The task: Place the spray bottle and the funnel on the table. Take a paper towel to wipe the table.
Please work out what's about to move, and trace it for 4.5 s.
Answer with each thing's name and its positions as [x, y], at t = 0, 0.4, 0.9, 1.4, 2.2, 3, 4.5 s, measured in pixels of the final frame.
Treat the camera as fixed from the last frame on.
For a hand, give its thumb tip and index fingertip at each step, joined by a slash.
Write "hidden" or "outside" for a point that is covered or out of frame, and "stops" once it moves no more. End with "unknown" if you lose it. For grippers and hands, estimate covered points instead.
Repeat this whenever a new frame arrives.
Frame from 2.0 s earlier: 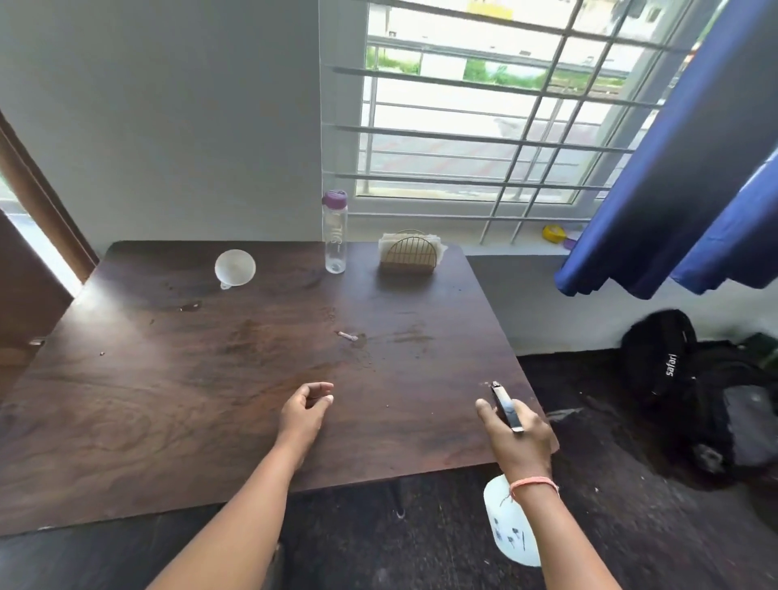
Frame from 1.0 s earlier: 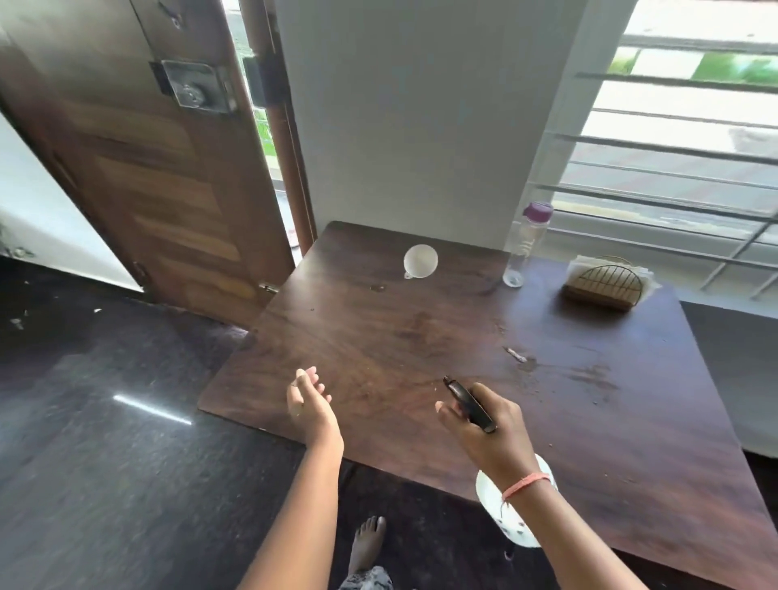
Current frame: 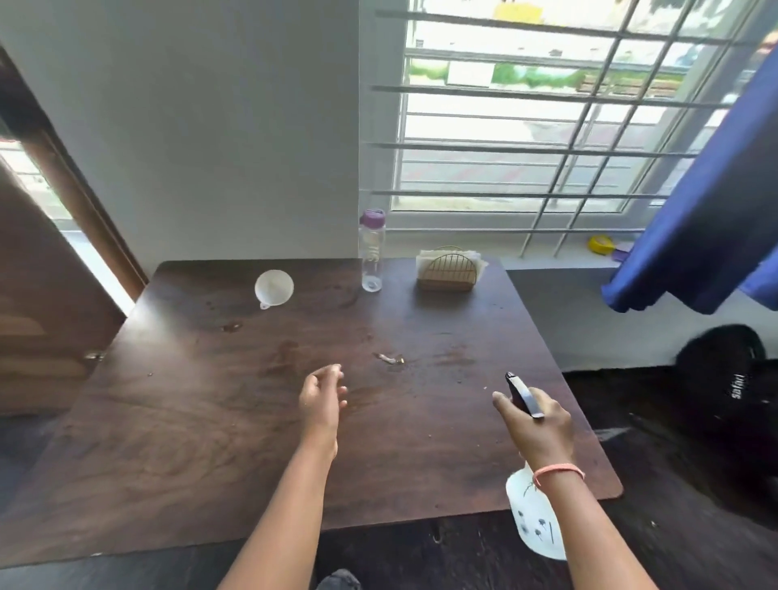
white spray bottle with black trigger: [534, 499] [385, 357] [200, 287] [213, 259] [217, 270] stops
white plastic funnel: [274, 288] [274, 288] [265, 279] [276, 294] [278, 272] stops
stack of white paper towels: [450, 265] [450, 265] [450, 265] [450, 265] [450, 265] [450, 265] [425, 246]
left hand: [337, 370]/[340, 368] [395, 394]/[395, 335] [218, 304]/[186, 275] [226, 271]/[201, 246] [226, 280]/[210, 277] [422, 266]/[412, 256] [413, 249]/[418, 243]
right hand: [500, 393]/[511, 412] [358, 290]/[362, 291] [263, 281]/[267, 267] [284, 276]/[278, 270] [311, 283]/[315, 270] [455, 258]/[451, 252] [435, 256]/[435, 256]

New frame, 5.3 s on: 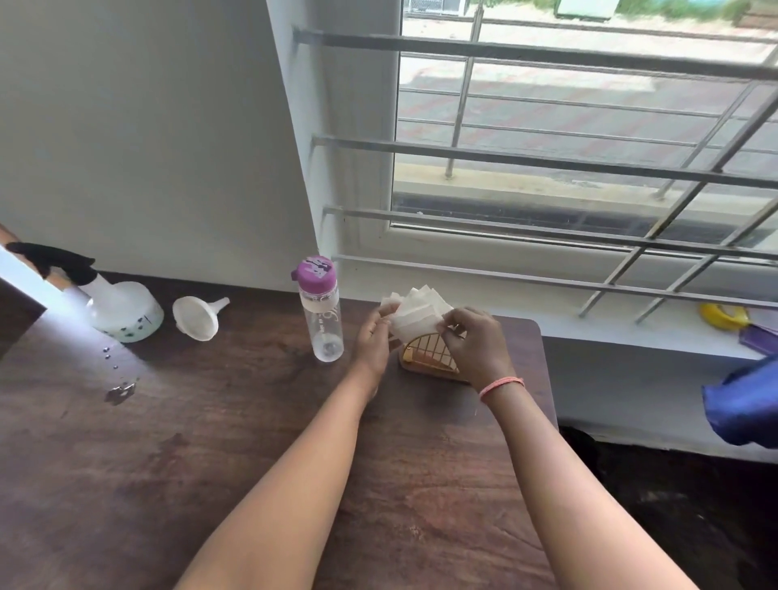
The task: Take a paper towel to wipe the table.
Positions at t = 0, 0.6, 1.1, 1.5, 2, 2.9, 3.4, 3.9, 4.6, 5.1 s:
single white paper towel: [418, 321] [411, 322] [420, 322] [419, 327] [454, 323] [542, 402] [477, 438] [399, 475] [416, 481] [290, 491]
stack of white paper towels: [418, 305] [412, 305] [414, 305] [414, 306] [434, 298] [447, 325] [438, 340] stops
left hand: [389, 322]/[402, 308] [392, 315]/[403, 305] [410, 309]/[415, 312] [411, 324]/[414, 312] [419, 321]/[417, 310] [415, 335]/[410, 317] [416, 358]/[379, 326] [385, 464]/[389, 456] [256, 452]/[265, 446] [211, 439]/[223, 428]
right hand: [439, 329]/[441, 331] [428, 304]/[429, 310] [429, 328]/[417, 306] [427, 326]/[430, 321] [458, 324]/[464, 319] [496, 326]/[503, 312] [485, 339]/[489, 342] [427, 409]/[423, 385] [374, 476]/[404, 442] [242, 528]/[255, 503]

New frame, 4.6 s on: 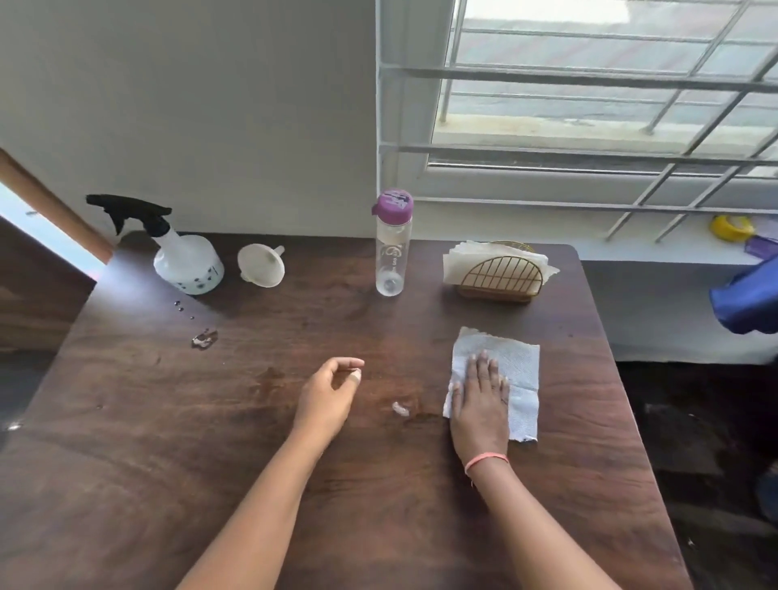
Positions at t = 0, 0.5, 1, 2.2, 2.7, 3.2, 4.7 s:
clear water bottle with purple cap: [391, 246] [391, 246] [391, 246] [391, 246] [391, 246] [310, 197] [353, 230]
single white paper towel: [495, 383] [393, 400] [491, 377] [207, 406] [409, 342] [387, 279] [403, 358]
left hand: [356, 372]/[363, 366] [308, 367]/[315, 358] [309, 371]/[314, 360] [160, 361]/[157, 346] [397, 276]/[367, 219] [331, 212]/[314, 193] [372, 243]/[354, 223]
right hand: [460, 382]/[475, 356] [360, 431]/[360, 414] [478, 386]/[492, 361] [192, 440]/[209, 399] [390, 351]/[430, 337] [370, 283]/[402, 265] [424, 358]/[430, 317]

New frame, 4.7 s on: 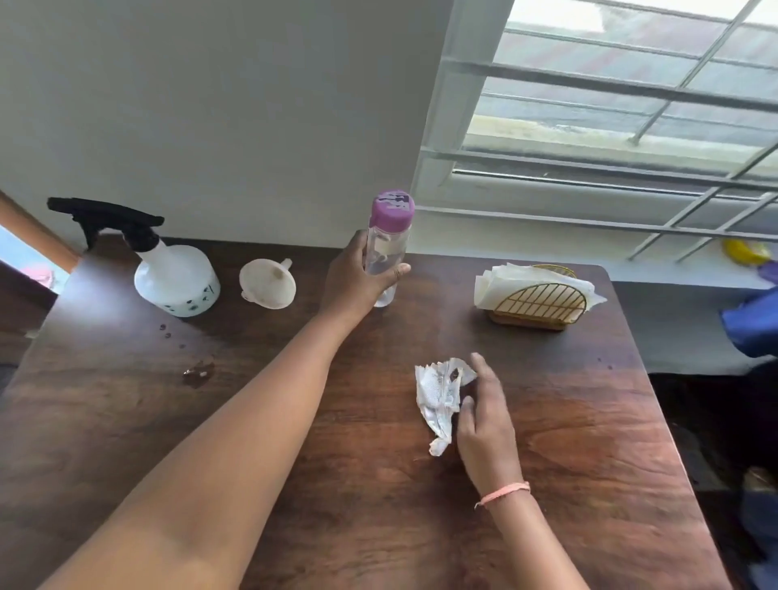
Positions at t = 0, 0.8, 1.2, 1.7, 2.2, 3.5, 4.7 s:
single white paper towel: [440, 399] [506, 412] [358, 392] [217, 358] [151, 349] [80, 438] [81, 545]
left hand: [410, 267]/[385, 240] [401, 266]/[359, 226] [179, 361]/[176, 350] [68, 436]/[81, 414] [44, 443]/[64, 414] outside/[34, 463] outside/[44, 493]
right hand: [465, 399]/[471, 352] [505, 441]/[502, 413] [364, 410]/[351, 389] [193, 412]/[219, 354] [138, 404]/[150, 343] [79, 495]/[75, 439] outside/[63, 564]

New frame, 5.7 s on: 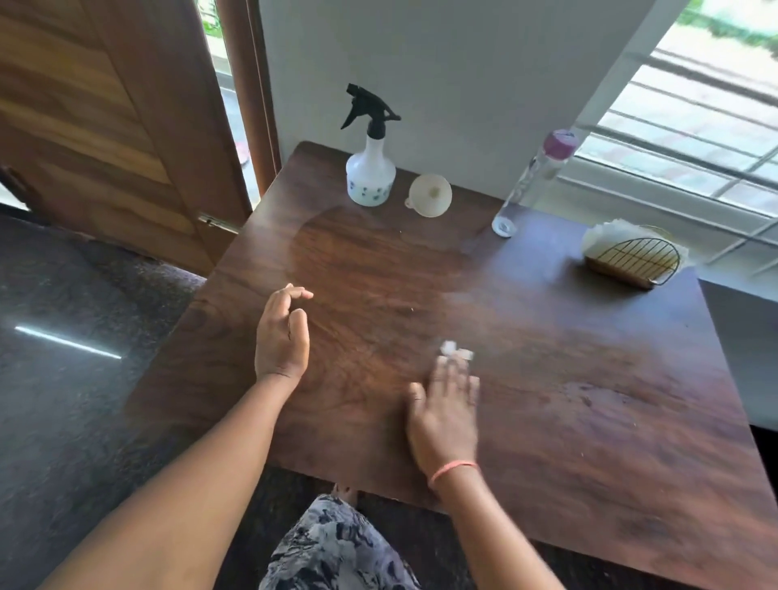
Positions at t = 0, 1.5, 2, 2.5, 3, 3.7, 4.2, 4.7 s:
single white paper towel: [455, 354] [400, 339] [441, 369] [387, 346] [404, 353] [427, 363] [526, 407] [653, 474]
left hand: [295, 312]/[308, 296] [308, 312]/[311, 299] [307, 313]/[312, 300] [319, 287]/[329, 271] [351, 271]/[359, 257] [412, 277]/[422, 264] [418, 310]/[428, 297] [557, 392]/[576, 381]
right hand: [418, 385]/[449, 356] [406, 338]/[415, 310] [463, 401]/[434, 379] [393, 354]/[383, 350] [359, 372]/[359, 382] [413, 400]/[419, 366] [533, 427]/[519, 420] [679, 505]/[656, 483]

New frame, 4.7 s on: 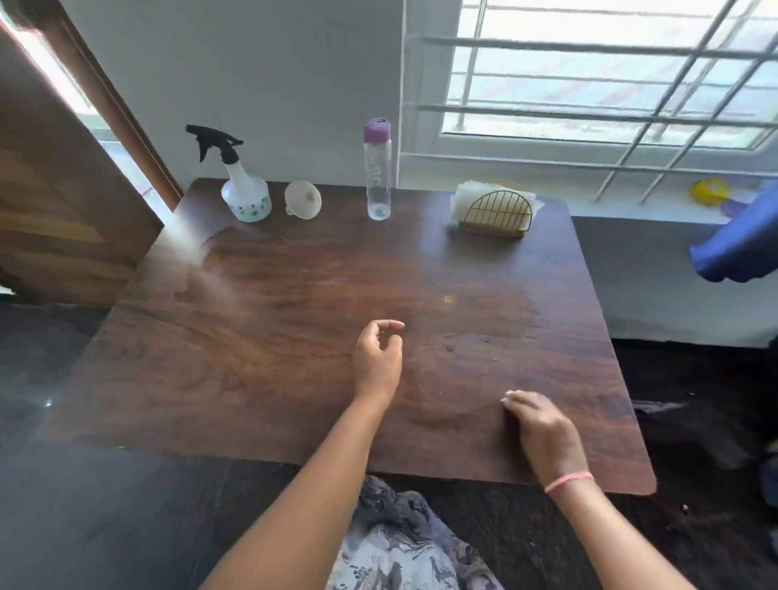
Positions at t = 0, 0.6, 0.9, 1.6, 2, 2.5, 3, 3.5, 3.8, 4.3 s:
single white paper towel: [507, 398] [465, 343] [459, 337] [398, 397] [502, 335] [521, 331] [536, 379] [622, 312] [640, 312] [641, 314]
left hand: [393, 342]/[403, 329] [387, 310]/[394, 297] [393, 299]/[400, 285] [376, 299]/[380, 284] [402, 302]/[408, 288] [428, 315]/[441, 300] [454, 313]/[466, 297] [507, 331]/[520, 320] [546, 275]/[561, 261] [656, 319]/[657, 311]
right hand: [529, 420]/[509, 405] [485, 365]/[467, 350] [466, 354]/[458, 344] [410, 395]/[398, 382] [511, 333]/[515, 334] [528, 334]/[532, 329] [548, 382]/[550, 379] [621, 309]/[626, 303] [642, 312]/[640, 307] [643, 316]/[640, 311]

